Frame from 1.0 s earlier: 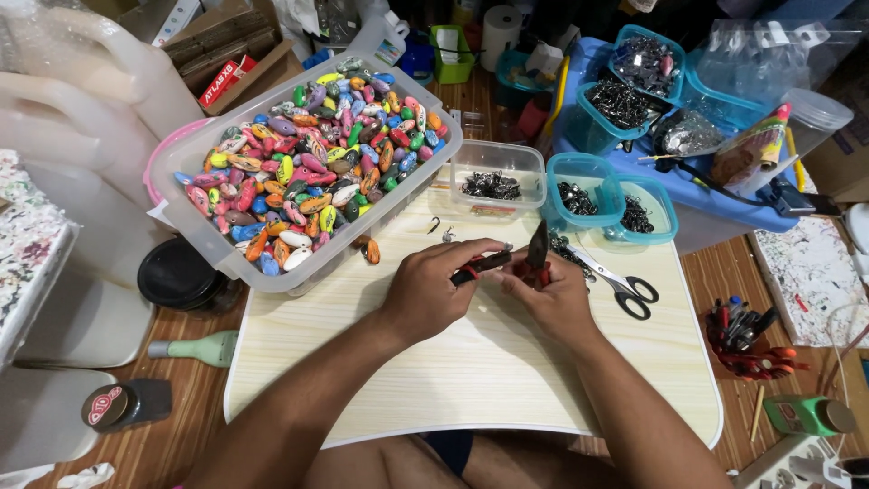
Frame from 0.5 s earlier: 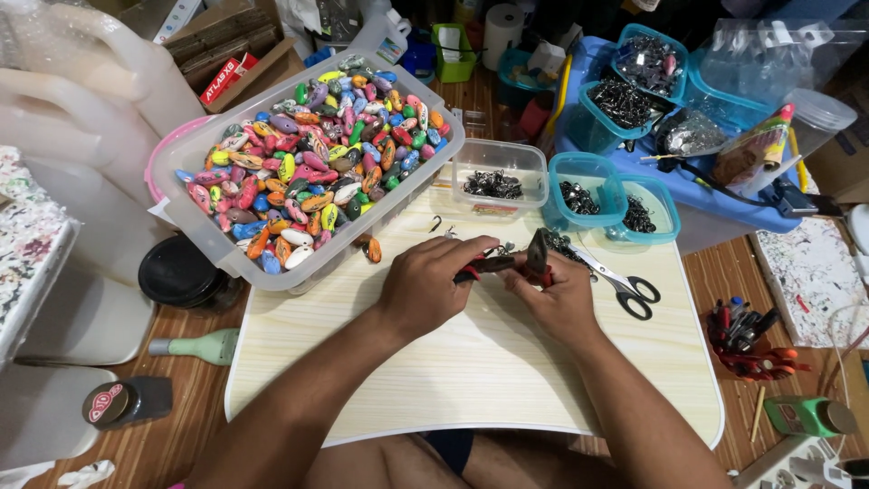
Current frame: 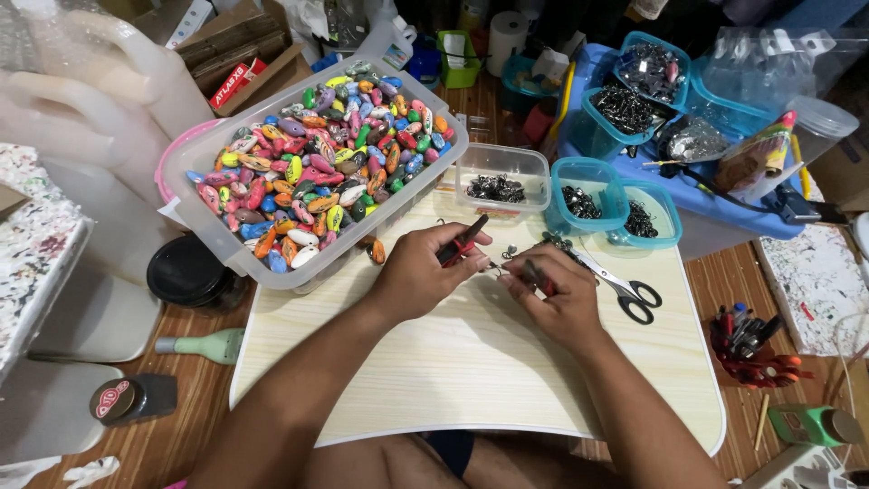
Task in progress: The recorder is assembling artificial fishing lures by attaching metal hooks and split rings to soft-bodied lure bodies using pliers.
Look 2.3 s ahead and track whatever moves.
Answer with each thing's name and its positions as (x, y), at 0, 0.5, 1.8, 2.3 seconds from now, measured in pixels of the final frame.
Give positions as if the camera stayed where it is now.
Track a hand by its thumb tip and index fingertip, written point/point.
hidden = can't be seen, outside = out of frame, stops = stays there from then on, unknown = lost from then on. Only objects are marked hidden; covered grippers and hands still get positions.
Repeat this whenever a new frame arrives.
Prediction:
red and black needle-nose pliers: (463, 240) (471, 253) (486, 284) (482, 278)
dark pliers with red handles: (538, 278) (544, 317) stops
small metal fishing hook: (498, 270) (493, 293) (520, 284) (514, 283)
left hand: (480, 260)/(487, 240) (486, 281)/(493, 261) (493, 295)/(480, 297) (486, 287)/(473, 289)
right hand: (501, 277)/(505, 266) (511, 309)/(512, 306) (527, 293)/(529, 300) (522, 294)/(524, 300)

